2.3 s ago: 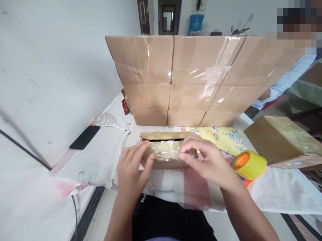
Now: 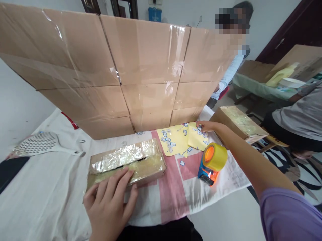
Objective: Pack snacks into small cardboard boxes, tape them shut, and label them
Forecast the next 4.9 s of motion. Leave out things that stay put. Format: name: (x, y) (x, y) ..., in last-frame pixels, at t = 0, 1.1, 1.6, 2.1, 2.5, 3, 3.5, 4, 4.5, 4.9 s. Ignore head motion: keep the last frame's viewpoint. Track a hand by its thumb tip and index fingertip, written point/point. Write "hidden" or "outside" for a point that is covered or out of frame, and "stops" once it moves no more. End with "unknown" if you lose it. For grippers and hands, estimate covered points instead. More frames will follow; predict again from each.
right hand: (202, 132)/(198, 128) (200, 130)/(197, 128) (205, 122)/(204, 121) (204, 128)/(203, 128) (203, 133)/(204, 129) (199, 130)/(200, 126) (188, 127)/(188, 128) (191, 128)/(190, 129) (175, 144)/(171, 145) (177, 144)/(175, 145)

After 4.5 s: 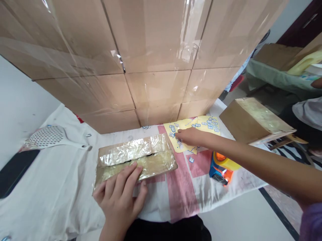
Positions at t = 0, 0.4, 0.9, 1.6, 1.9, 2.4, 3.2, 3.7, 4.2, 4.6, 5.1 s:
small blue-edged white label: hidden hidden hidden (192, 137) (204, 160) (204, 182) (198, 186) (197, 182) (211, 190) (210, 185) (204, 180)
left hand: (140, 178)/(141, 166) (139, 178)/(140, 167) (139, 181)/(140, 171) (190, 187)/(196, 181) (199, 166)/(194, 156) (202, 178)/(203, 184) (192, 191)/(200, 189) (188, 178)/(191, 180) (193, 171)/(194, 172) (191, 141)/(191, 138) (189, 140)/(190, 137)
right hand: (183, 140)/(179, 141) (185, 139)/(183, 141) (190, 137)/(188, 138) (194, 144)/(187, 134) (207, 159)/(203, 151) (206, 176)/(206, 183) (200, 194)/(195, 196) (201, 186)/(196, 190) (214, 194)/(210, 195) (214, 188)/(209, 190) (209, 182)/(204, 186)

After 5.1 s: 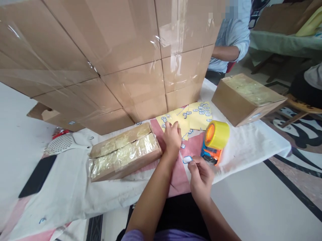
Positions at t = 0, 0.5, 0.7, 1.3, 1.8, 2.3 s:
small taped cardboard box: (125, 152) (125, 152) (125, 152) (115, 163) (109, 169) (109, 171)
small blue-edged white label: (187, 159) (185, 157) (175, 157) (161, 140) (148, 160) (148, 159)
left hand: (178, 127)/(180, 125) (184, 156)/(184, 160) (172, 157)/(173, 159) unknown
right hand: (191, 160)/(188, 165) (187, 157)/(185, 163) (177, 157)/(176, 163) (163, 137)/(164, 144) (151, 158)/(151, 163) (148, 158)/(150, 163)

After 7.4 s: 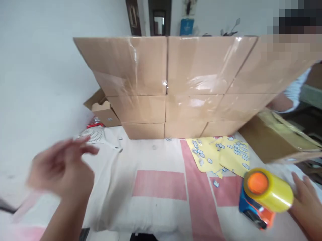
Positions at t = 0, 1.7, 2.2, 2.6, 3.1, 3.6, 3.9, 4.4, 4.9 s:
small cardboard box with notched flaps: (103, 109) (103, 109) (103, 109) (103, 109) (158, 174) (151, 177) (150, 175) (162, 186) (164, 185)
red snack packet: (95, 124) (100, 113) (78, 126) (16, 160) (165, 176) (151, 164) (146, 164) (160, 169) (160, 169)

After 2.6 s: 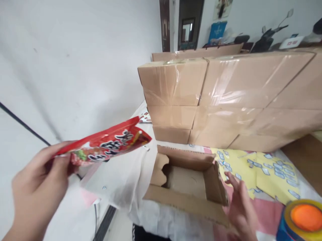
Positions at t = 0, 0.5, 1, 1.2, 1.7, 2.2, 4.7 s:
small cardboard box with notched flaps: (187, 184) (183, 182) (179, 182) (178, 179) (187, 189) (188, 187) (187, 182)
red snack packet: (103, 146) (191, 181) (179, 167) (176, 166) (189, 173) (189, 173) hidden
tape dispenser with yellow roll: (302, 222) (302, 222) (302, 222) (302, 222) (302, 222) (302, 222) outside
left hand: (66, 152)/(72, 142) (174, 169)/(175, 169) (162, 175)/(163, 159) (161, 176)/(155, 159) (158, 170)/(153, 161) (153, 191)/(161, 170) (196, 193)/(197, 179)

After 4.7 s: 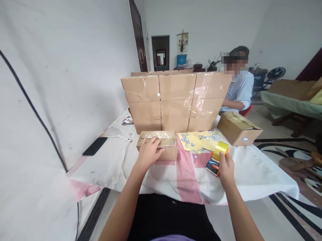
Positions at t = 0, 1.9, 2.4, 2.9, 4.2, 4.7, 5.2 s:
tape dispenser with yellow roll: (217, 159) (195, 163) (195, 165) (195, 188) hidden hidden (210, 156)
strip of clear tape: hidden (195, 180) (193, 188) hidden hidden hidden (144, 144)
left hand: (162, 148)/(163, 140) (195, 181)/(196, 184) (193, 195)/(193, 198) (191, 208)/(190, 221) (195, 226)/(194, 238) (133, 152)/(136, 154) (141, 144)/(143, 143)
right hand: (221, 151)/(217, 152) (204, 153)/(198, 160) (204, 153)/(198, 159) (201, 170)/(206, 187) unknown

